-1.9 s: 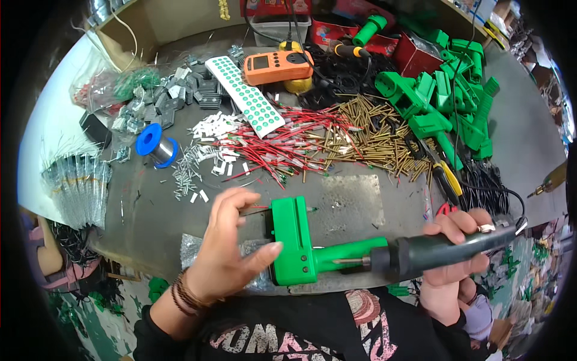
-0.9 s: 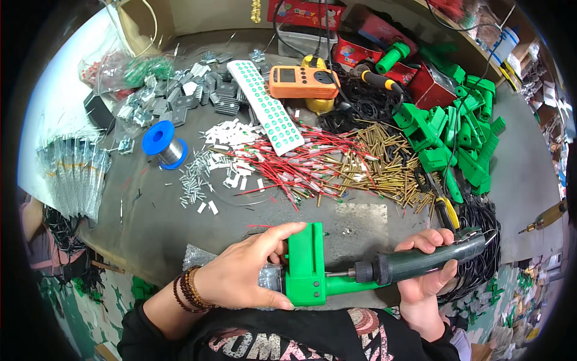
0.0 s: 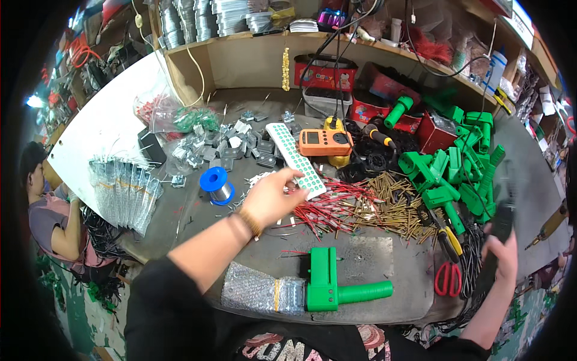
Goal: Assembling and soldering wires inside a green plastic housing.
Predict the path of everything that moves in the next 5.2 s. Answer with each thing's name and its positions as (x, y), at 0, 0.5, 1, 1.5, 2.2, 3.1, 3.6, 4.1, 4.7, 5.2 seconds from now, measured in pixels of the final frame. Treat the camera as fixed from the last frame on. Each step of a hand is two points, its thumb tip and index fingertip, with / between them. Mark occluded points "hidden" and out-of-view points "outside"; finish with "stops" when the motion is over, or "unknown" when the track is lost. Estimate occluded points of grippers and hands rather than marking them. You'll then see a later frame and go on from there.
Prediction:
green plastic housing with bubble-wrapped blade: (323, 289) (323, 289) (323, 289) (324, 296) (312, 294) (310, 303) (307, 301) (309, 300) (312, 293) (307, 297)
dark electric screwdriver: (501, 226) (467, 223) stops
white sheet of green stickers: (296, 160) (336, 203) (310, 260) (272, 206) stops
red wire with indicator light: (296, 253) (296, 253) (296, 253) (296, 253) (296, 253) (333, 291) (313, 258) (326, 252) (303, 248) (294, 248)
left hand: (305, 191)/(298, 176) (299, 239)/(308, 190) (299, 268)/(295, 224) (302, 320)/(305, 290) (285, 302)/(295, 293) (309, 296)/(306, 287) (308, 276)/(302, 273) (311, 279)/(300, 279) (310, 281)/(302, 280) (308, 280)/(297, 280)
right hand: (492, 238)/(500, 213) (390, 254)/(391, 224) (327, 270)/(318, 266) (326, 258)/(326, 258) (352, 310)/(342, 287) (328, 284)/(324, 280) (321, 280)/(331, 266) (322, 287)/(328, 279) (336, 225)/(336, 213) (339, 291)/(333, 284)

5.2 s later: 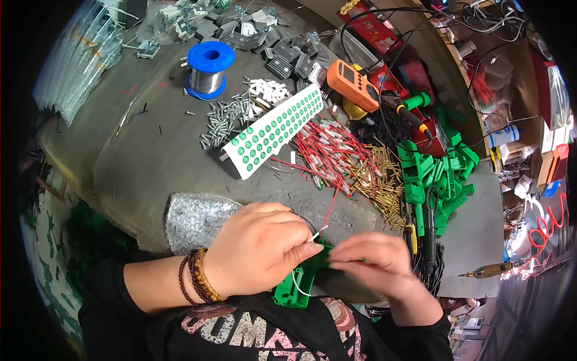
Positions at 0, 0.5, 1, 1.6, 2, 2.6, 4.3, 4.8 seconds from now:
green plastic housing with bubble-wrapped blade: (305, 271) (290, 289) (295, 283) (293, 286) (304, 270) (297, 276) stops
red wire with indicator light: (330, 209) (296, 227) (290, 229) (279, 219) (358, 234) (363, 233) hidden hidden
thin red wire: (347, 263) (340, 286) (357, 235) (346, 231) (347, 228) (287, 235) hidden hidden
left hand: (317, 250)/(295, 245) (313, 250)/(296, 245) (315, 251)/(298, 244) (316, 255)/(299, 247) (306, 240)/(303, 232) (303, 248)/(313, 239) (245, 204)/(245, 184) (268, 201)/(253, 184)
right hand: (337, 267)/(336, 258) (319, 269)/(316, 265) (324, 246)/(331, 239) (307, 257)/(307, 236) (324, 244)/(323, 237) (330, 264)/(337, 260) (275, 218)/(277, 211) (265, 206)/(261, 203)

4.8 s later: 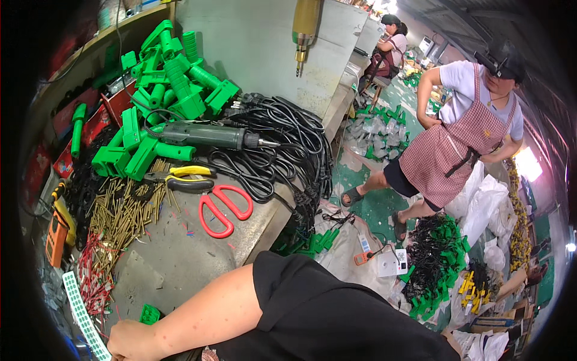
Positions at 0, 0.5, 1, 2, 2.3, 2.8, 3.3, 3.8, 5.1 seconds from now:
left hand: outside/(117, 357) outside/(130, 356) (135, 359)/(123, 350) outside outside/(126, 360) outside (151, 357)/outside (144, 356)/(136, 353) (139, 356)/(123, 350)
right hand: (126, 357)/(127, 357) outside/(137, 357) (136, 360)/(136, 356) (138, 360)/(138, 353) outside/(137, 358) (139, 360)/(138, 353) (144, 354)/(144, 349) (103, 315)/(100, 318) (141, 345)/(133, 346)

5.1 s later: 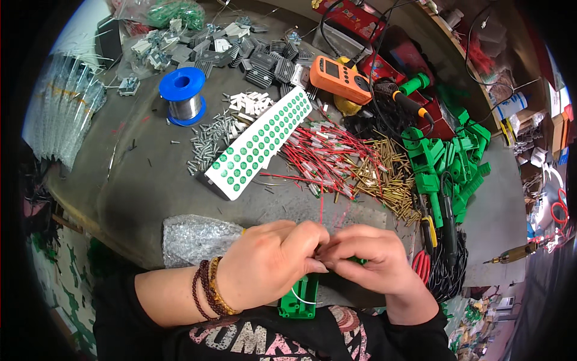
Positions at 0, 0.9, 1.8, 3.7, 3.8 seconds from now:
thin red wire: (341, 219) (338, 239) (347, 231) stops
left hand: (323, 268)/(323, 246) (291, 234)/(286, 227) (308, 294)/(317, 288) (291, 273)/(290, 265) (287, 273)/(289, 265)
right hand: (332, 263)/(330, 257) (335, 242)/(336, 238) (333, 290)/(335, 283) (287, 259)/(289, 256) (286, 259)/(287, 256)

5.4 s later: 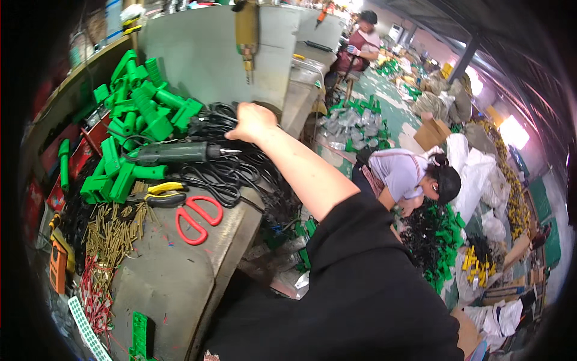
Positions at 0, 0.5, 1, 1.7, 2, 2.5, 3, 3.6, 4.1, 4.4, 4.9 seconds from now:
black power cord: (230, 122) (141, 278) (153, 182) (163, 233) (155, 236) (159, 230) (149, 241) (131, 263) (132, 264) (133, 261) (165, 240)
right hand: (228, 137)/(244, 118) (97, 285)/(98, 248) (135, 188)/(137, 159) (189, 357)/(189, 350) (185, 360)/(183, 344) outside/(184, 347) (175, 354)/(176, 353) outside outside outside outside

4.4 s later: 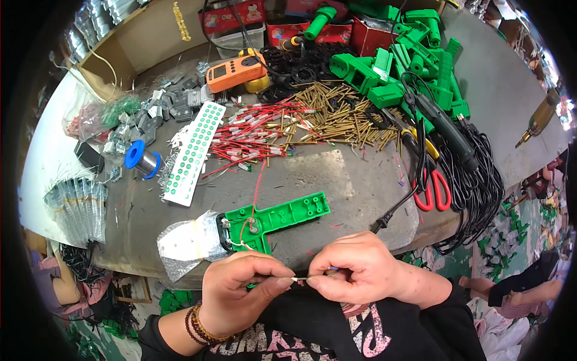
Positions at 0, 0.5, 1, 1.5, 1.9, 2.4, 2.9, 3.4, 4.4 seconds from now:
black power cord: (420, 171) (414, 178) (407, 169) (403, 165) (423, 175) (390, 167) (373, 162) (351, 161) (358, 167)
left hand: (289, 282)/(286, 273) (262, 276)/(269, 270) (259, 278)/(264, 266) (263, 274)/(249, 265) (238, 272)/(233, 263) (258, 256)/(261, 241) (256, 257)/(261, 239) (262, 256)/(259, 246) (269, 260)/(260, 251)
right hand: (313, 282)/(319, 275) (285, 294)/(289, 264) (295, 284)/(293, 276) (278, 284)/(280, 274) (303, 265)/(298, 261) (280, 248)/(284, 243) (279, 242)/(282, 238) (279, 251)/(278, 243) (285, 260)/(279, 252)

